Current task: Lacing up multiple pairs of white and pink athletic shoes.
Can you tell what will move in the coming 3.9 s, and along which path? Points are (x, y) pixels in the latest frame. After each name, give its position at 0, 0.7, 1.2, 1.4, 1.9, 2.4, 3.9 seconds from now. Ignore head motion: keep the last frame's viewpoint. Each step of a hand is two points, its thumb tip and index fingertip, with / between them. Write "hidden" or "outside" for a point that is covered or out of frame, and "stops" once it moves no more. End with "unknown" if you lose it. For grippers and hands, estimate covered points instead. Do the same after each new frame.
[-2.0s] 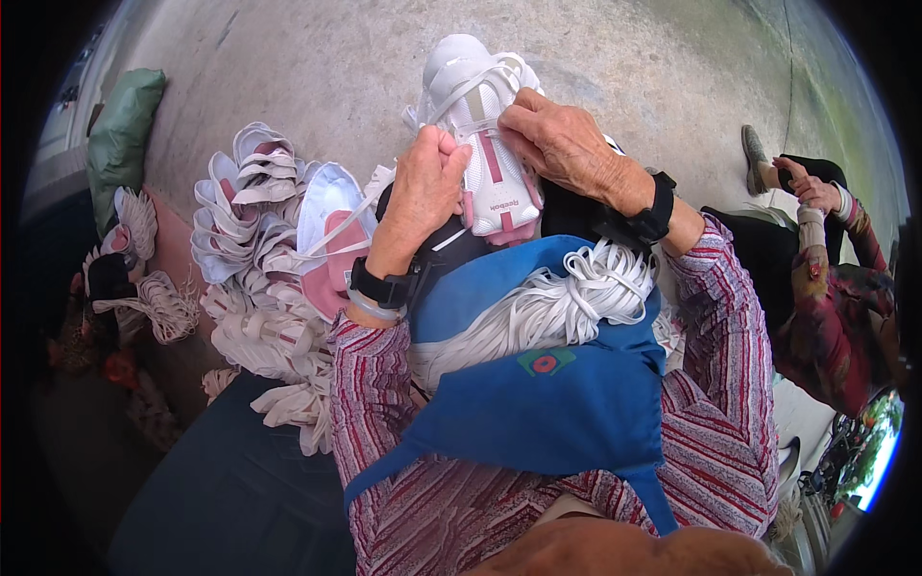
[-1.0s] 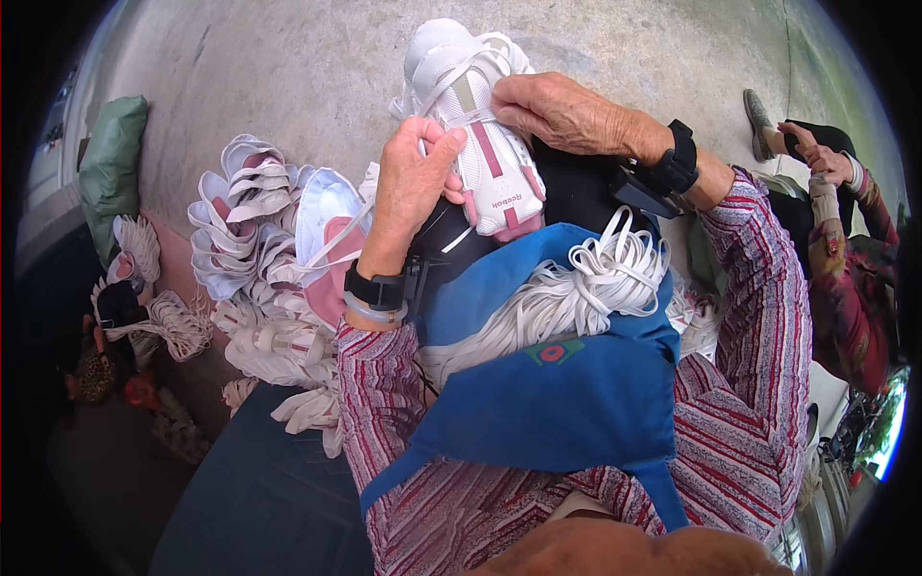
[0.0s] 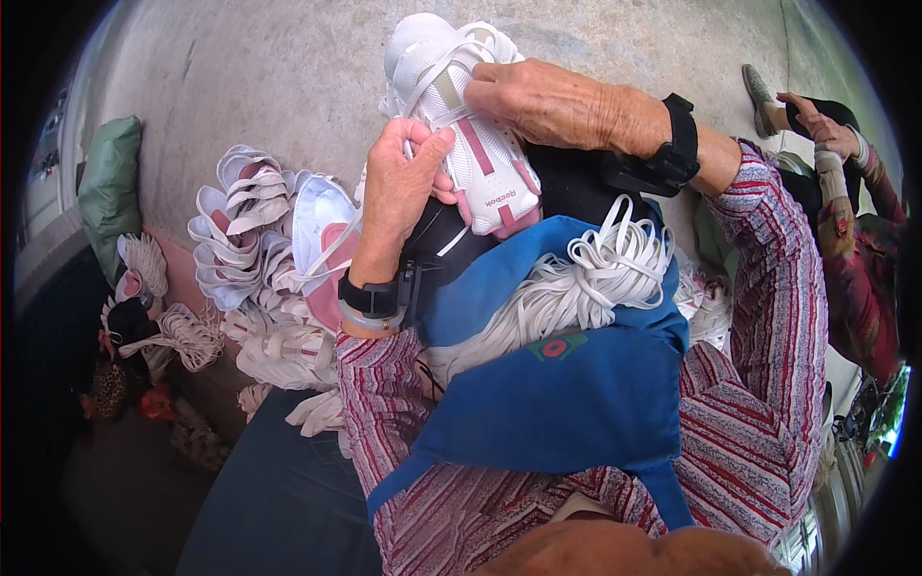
white and pink shoe upper: (464, 125) (458, 125) (463, 123) (457, 125) (482, 119) (470, 125) (472, 132)
white shoelace: (434, 78) (430, 80) (437, 75) (429, 78) (457, 74) (443, 77) (461, 116)
left hand: (452, 130)/(438, 143) (446, 135)/(433, 146) (452, 136)/(434, 140) (450, 139)/(430, 140) (460, 138)/(439, 139) stops

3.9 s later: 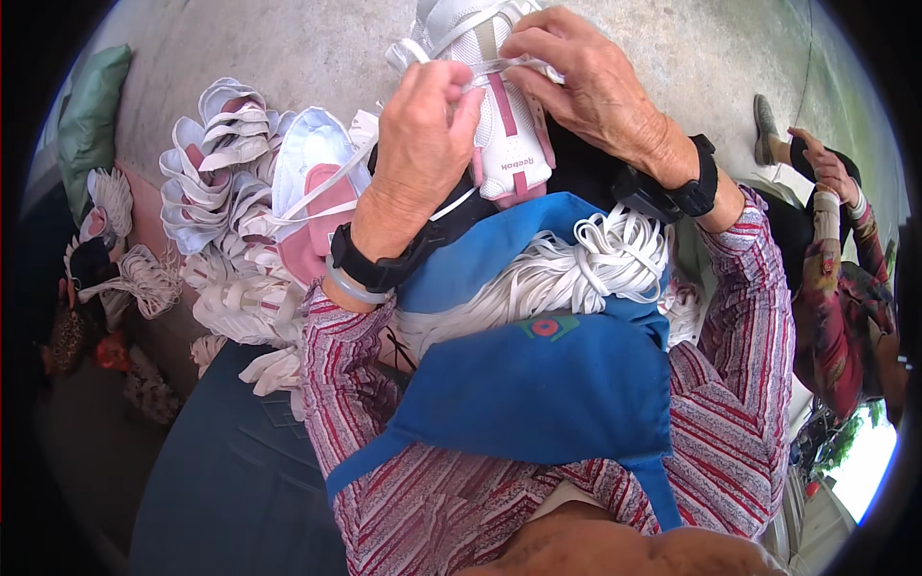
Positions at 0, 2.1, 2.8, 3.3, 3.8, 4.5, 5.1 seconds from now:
white and pink shoe upper: (493, 86) (465, 160) (465, 160) (479, 62) (484, 71) stops
white shoelace: (487, 68) (394, 225) (430, 206) (353, 160) (373, 123) (462, 56) outside
left hand: (484, 94)/(461, 76) outside (417, 85)/(441, 49) (146, 167)/(174, 126) (306, 91)/(334, 67) outside (438, 77)/(487, 131)

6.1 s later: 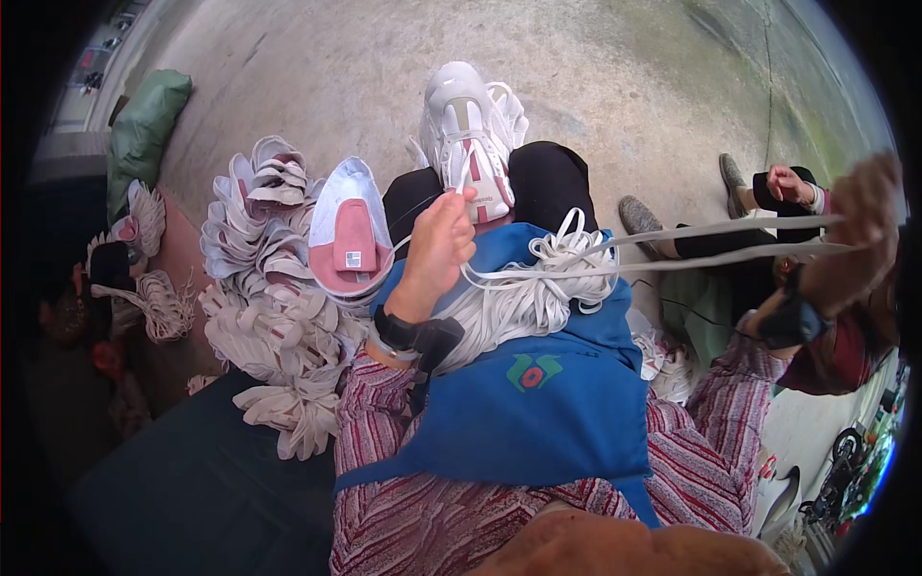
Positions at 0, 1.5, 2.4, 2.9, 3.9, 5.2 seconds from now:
white shoelace: (576, 262) (475, 143) (439, 165) (456, 147) (461, 139) (461, 139)
left hand: (458, 192)/(478, 190) (225, 238)/(225, 247) (153, 361)/(149, 340) (411, 155)/(420, 150) (405, 137)/(407, 129) (436, 141)/(433, 135)
right hand: (848, 169)/(836, 123) (623, 104)/(601, 104) (503, 257)/(473, 254) (531, 183)/(516, 178) (522, 159)/(519, 141) (532, 173)/(528, 163)

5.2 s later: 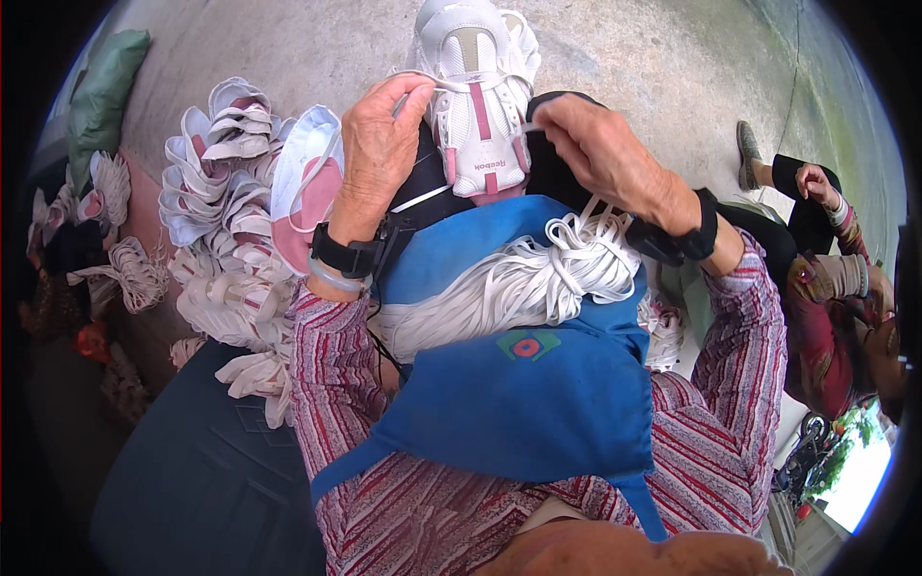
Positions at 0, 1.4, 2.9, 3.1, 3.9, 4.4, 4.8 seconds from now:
white and pink shoe upper: (474, 95) (474, 92) (453, 88) (452, 72) (479, 71) (482, 81) (481, 79)
white shoelace: (464, 86) (464, 87) (417, 84) (424, 70) (427, 58) (429, 72) (462, 77)
left hand: (432, 88)/(427, 80) (435, 92)/(432, 90) (405, 113)/(406, 74) (419, 99)/(412, 75) (488, 87)/(483, 76) (495, 102)/(485, 90) (478, 100)/(470, 103)
right hand: (548, 133)/(543, 121) (511, 82)/(516, 77) (459, 116)/(472, 90) (464, 109)/(477, 84) (520, 98)/(505, 68) (527, 112)/(508, 85) (517, 111)/(507, 76)

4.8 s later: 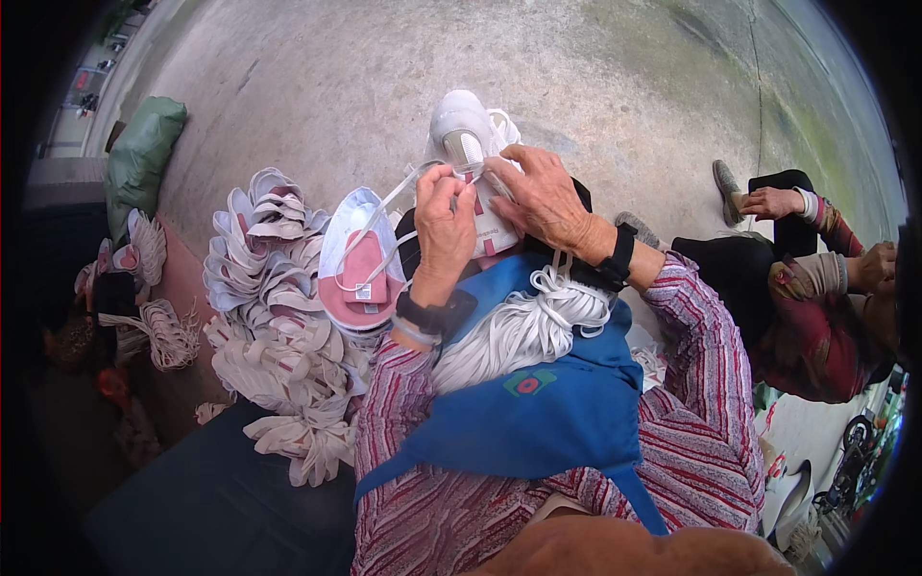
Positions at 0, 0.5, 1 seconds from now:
left hand: (472, 187)/(467, 190) (461, 202)/(449, 170) (453, 185)/(449, 163)
right hand: (503, 193)/(491, 165) (473, 329)/(469, 322) (477, 187)/(488, 178)

